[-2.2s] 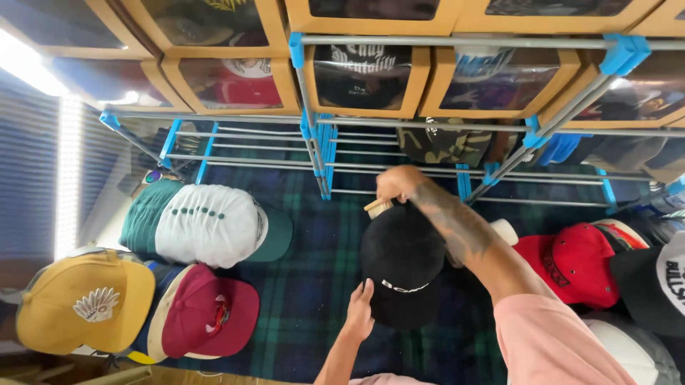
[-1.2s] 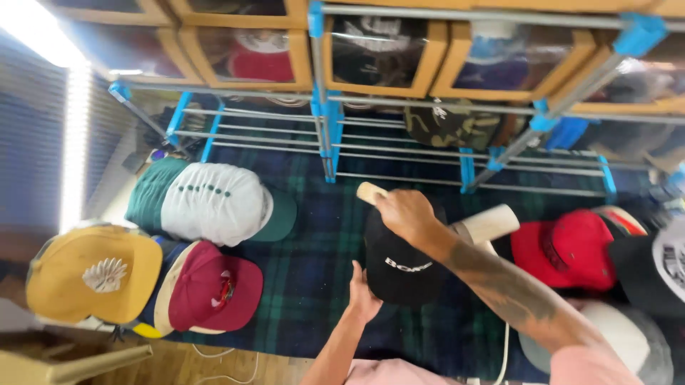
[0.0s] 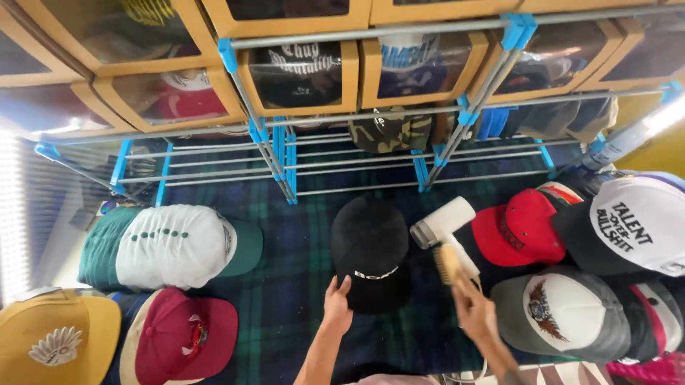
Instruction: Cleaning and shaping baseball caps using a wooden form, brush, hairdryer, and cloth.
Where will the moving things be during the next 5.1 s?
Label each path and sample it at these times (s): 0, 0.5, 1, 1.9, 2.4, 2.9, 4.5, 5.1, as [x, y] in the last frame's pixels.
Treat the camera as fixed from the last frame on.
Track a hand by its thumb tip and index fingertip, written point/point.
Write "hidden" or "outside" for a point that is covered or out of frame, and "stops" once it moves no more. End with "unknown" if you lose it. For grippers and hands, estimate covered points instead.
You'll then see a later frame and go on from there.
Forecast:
black BOKS baseball cap: [371, 252] [371, 253] [375, 252] [373, 251] [372, 249] [369, 248] [378, 255] [401, 234]
wooden brush: [452, 269] [386, 203] [415, 221] [342, 199] [424, 297] [397, 292] [434, 289] [434, 289]
left hand: [348, 277]/[337, 276] [350, 275]/[351, 269] [349, 272]/[348, 272] [339, 266]/[340, 262] [339, 265]/[342, 264] [317, 270]/[341, 272] [381, 232]/[374, 213] [415, 274]/[405, 267]
right hand: [455, 291]/[455, 277] [399, 216]/[391, 200] [422, 234]/[417, 221] [344, 193]/[352, 196] [424, 314]/[428, 298] [420, 302]/[407, 302] [399, 277]/[405, 270] [418, 239]/[417, 236]

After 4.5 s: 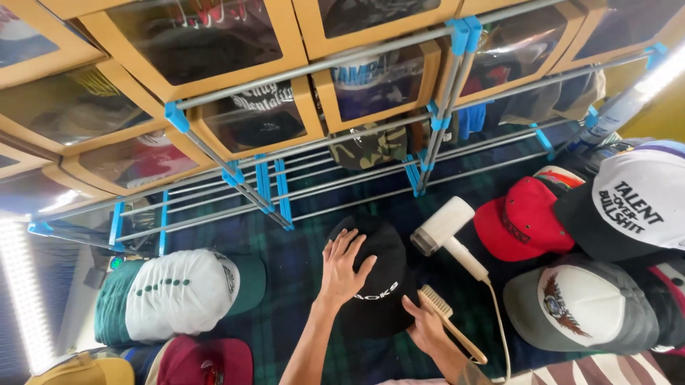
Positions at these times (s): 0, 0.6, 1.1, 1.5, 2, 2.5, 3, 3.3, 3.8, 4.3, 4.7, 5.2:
black BOKS baseball cap: [377, 276] [389, 259] [393, 285] [374, 266] [347, 263] [341, 264] [324, 224] [324, 176] [371, 154] [368, 155] [368, 153] [358, 142]
left hand: [373, 256]/[364, 236] [399, 309]/[391, 301] [388, 310]/[397, 303] [346, 302]/[332, 275] [317, 312]/[334, 296] [289, 307]/[299, 283] [302, 261]/[290, 246] [310, 193]/[295, 187] [345, 156]/[339, 160] [346, 155]/[338, 164] [346, 153]/[337, 163] [315, 181]/[297, 173]
right hand: [403, 294]/[410, 284] [412, 257]/[410, 255] [413, 265]/[408, 256] [405, 278]/[407, 263] [383, 239]/[374, 232] [366, 288]/[370, 260] [360, 229]/[362, 207] [353, 154]/[360, 136] [400, 135]/[401, 130] [386, 138]/[392, 135] [386, 138]/[394, 135] [345, 155]/[348, 153]

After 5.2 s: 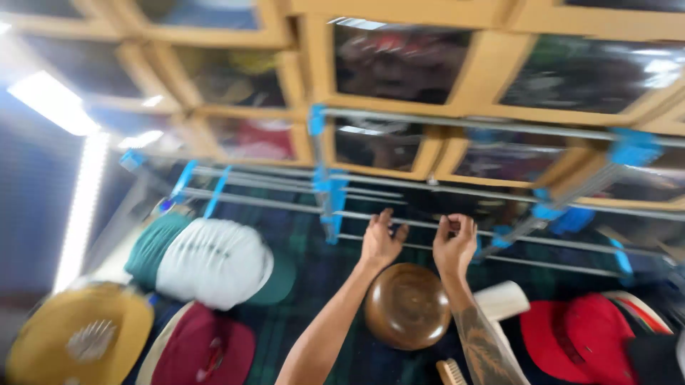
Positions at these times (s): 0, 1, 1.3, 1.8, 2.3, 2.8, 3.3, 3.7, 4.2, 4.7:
mustard yellow baseball cap: [84, 336] [116, 334] [104, 339] [346, 273] [448, 314] [450, 317] [474, 342] [451, 350] outside outside
left hand: [405, 233]/[390, 217] [145, 359]/[137, 367] [144, 359]/[137, 365] [332, 290]/[326, 286] [398, 301]/[410, 297] [445, 329]/[457, 325] [454, 326]/[472, 331] [472, 342]/[467, 312] outside outside
right hand: [444, 223]/[448, 223] [179, 313]/[198, 301] [186, 312]/[202, 299] [395, 295]/[397, 289] [468, 353]/[471, 360] [513, 360]/[490, 349] [518, 308]/[517, 344] [491, 348]/[487, 340] [448, 344]/[444, 321] [435, 320]/[457, 329]

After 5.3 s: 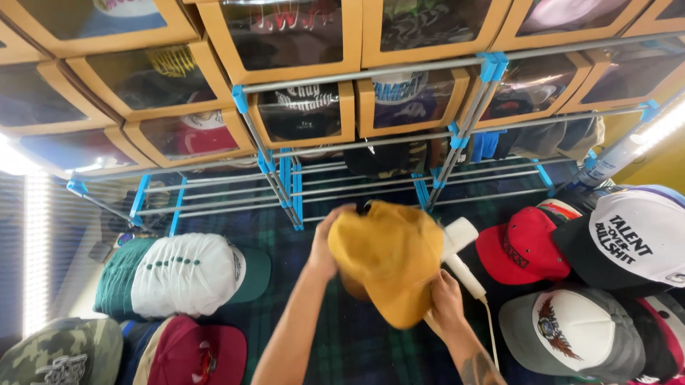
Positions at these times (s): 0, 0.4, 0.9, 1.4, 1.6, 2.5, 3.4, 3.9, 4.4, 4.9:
mustard yellow baseball cap: [390, 257] [382, 261] [379, 266] [376, 269] [377, 270] [376, 272] [373, 282] [376, 269] [376, 271] [374, 279]
white hairdryer: [457, 238] [457, 238] [457, 238] [457, 238] [457, 238] [445, 241] [370, 247] [414, 324] [443, 231] [383, 253]
left hand: [349, 227]/[355, 208] [354, 217]/[356, 221] [338, 221]/[355, 219] [332, 232]/[355, 224] [330, 246]/[346, 238] [353, 297]/[361, 298] [351, 297]/[359, 293] [338, 299]/[359, 294] [338, 301]/[362, 300] [333, 305]/[356, 307]
right hand: [429, 269]/[423, 269] [416, 279]/[419, 294] [419, 244]/[417, 229] [410, 223]/[392, 225] [417, 244]/[410, 238] [452, 273]/[464, 267] [399, 282]/[399, 281] [440, 363]/[439, 357] [445, 274]/[454, 284] [412, 297]/[417, 302]

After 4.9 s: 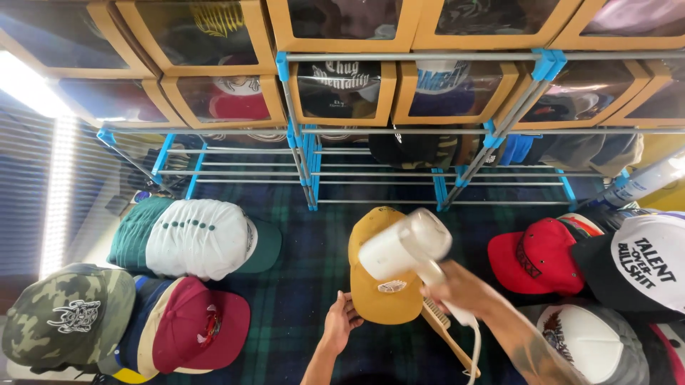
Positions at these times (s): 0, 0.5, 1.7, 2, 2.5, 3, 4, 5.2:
wooden brush: [445, 332] [445, 332] [445, 332] [445, 332] [445, 332] [445, 332] [411, 213] [408, 219]
mustard yellow baseball cap: [383, 272] [385, 261] [385, 250] [387, 265] [388, 263] [388, 263] [385, 267] [383, 268]
white hairdryer: [405, 246] [443, 309] [404, 288] [488, 278] [468, 242] [463, 236] stops
left hand: [339, 291]/[362, 296] [347, 283]/[368, 283] [326, 283]/[351, 284] [353, 284]/[365, 286] [379, 271]/[350, 247] [384, 271]/[354, 243] [367, 290]/[349, 266] [372, 294]/[344, 265]
right hand: [424, 294]/[429, 299] [447, 354]/[446, 336] [430, 332]/[431, 327] [468, 322]/[471, 323] [465, 273]/[478, 273] [447, 292]/[466, 279] [419, 215]/[421, 233] [414, 229]/[415, 219]

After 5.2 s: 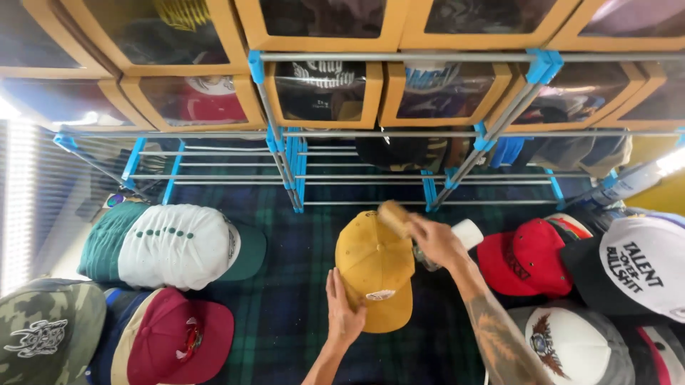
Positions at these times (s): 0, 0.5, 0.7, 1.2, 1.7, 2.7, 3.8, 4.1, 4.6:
wooden brush: [400, 221] [326, 239] [333, 277] [357, 205] [396, 235] [388, 211] [416, 284] [407, 259] [366, 287]
mustard yellow baseball cap: [375, 269] [372, 275] [372, 281] [374, 269] [375, 269] [373, 266] [373, 273] [373, 263] [373, 255]
left hand: [363, 296]/[335, 267] [377, 300]/[333, 270] [357, 293]/[343, 271] [357, 294]/[353, 283] [358, 293]/[354, 284] [357, 293]/[352, 283] [357, 296]/[338, 277] [359, 296]/[340, 276] [342, 294]/[350, 292]
right hand: [407, 230]/[407, 219] [325, 235]/[330, 230] [323, 245]/[321, 243] [365, 209]/[372, 216] [411, 240]/[403, 227] [398, 225]/[398, 211] [429, 290]/[426, 279] [416, 281]/[423, 265] [372, 311]/[373, 291]

